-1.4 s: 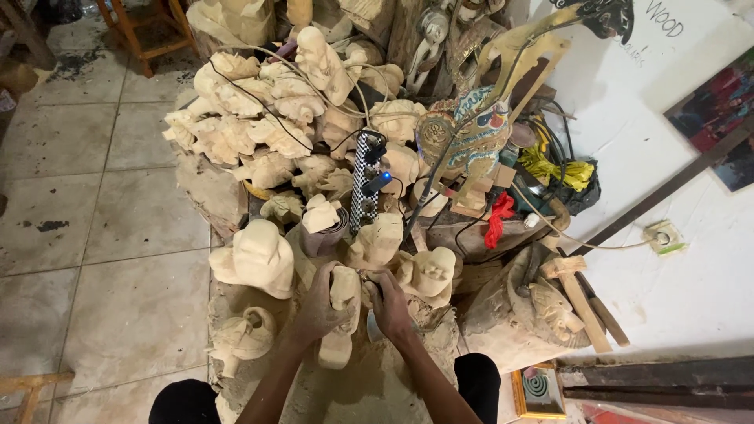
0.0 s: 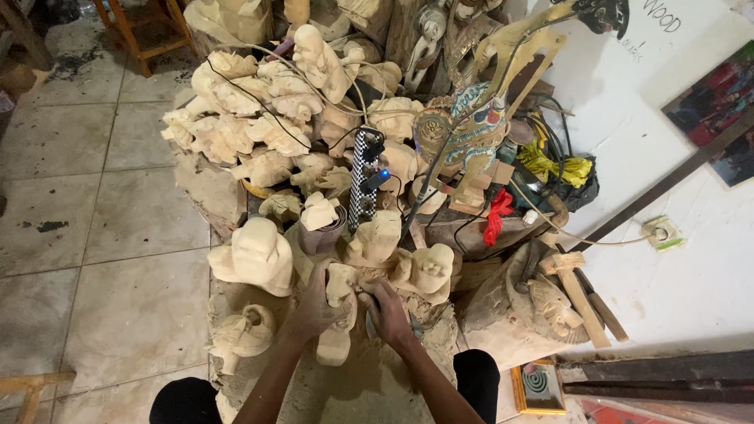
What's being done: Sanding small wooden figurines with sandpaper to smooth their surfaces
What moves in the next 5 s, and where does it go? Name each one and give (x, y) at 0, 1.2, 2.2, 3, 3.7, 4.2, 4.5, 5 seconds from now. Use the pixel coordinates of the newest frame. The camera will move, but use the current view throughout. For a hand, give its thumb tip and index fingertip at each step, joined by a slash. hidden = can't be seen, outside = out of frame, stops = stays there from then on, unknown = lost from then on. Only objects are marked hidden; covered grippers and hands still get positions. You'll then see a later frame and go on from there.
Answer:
small rough-carved wooden figurine: (338, 312) (341, 313) (348, 308) (349, 308) (350, 303) (350, 305) (351, 303) (356, 298)
dark corded rotary tool: hidden (401, 322) (407, 315) (408, 317) (412, 312) (411, 312) (410, 312) (410, 305)
left hand: (351, 297)/(339, 261) (354, 302)/(337, 259) (357, 295)/(336, 256) (359, 295)/(337, 254) (358, 295)/(324, 259) (358, 295)/(332, 251) (356, 295)/(327, 254) (358, 279)/(333, 252)
right hand: (359, 293)/(360, 291) (372, 315)/(377, 316) (372, 313)/(378, 308) (371, 315)/(377, 311) (374, 306)/(382, 303) (371, 306)/(379, 303) (367, 307)/(375, 305) (374, 294)/(377, 290)

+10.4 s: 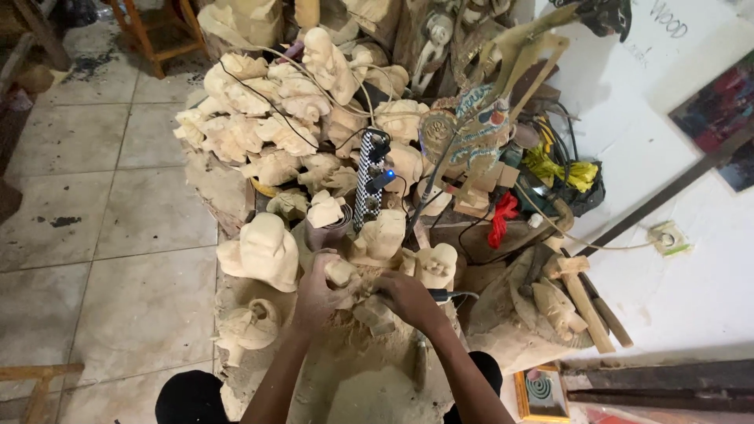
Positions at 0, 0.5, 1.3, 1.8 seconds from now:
right hand: (376, 299)/(373, 290) (375, 283)/(379, 279) stops

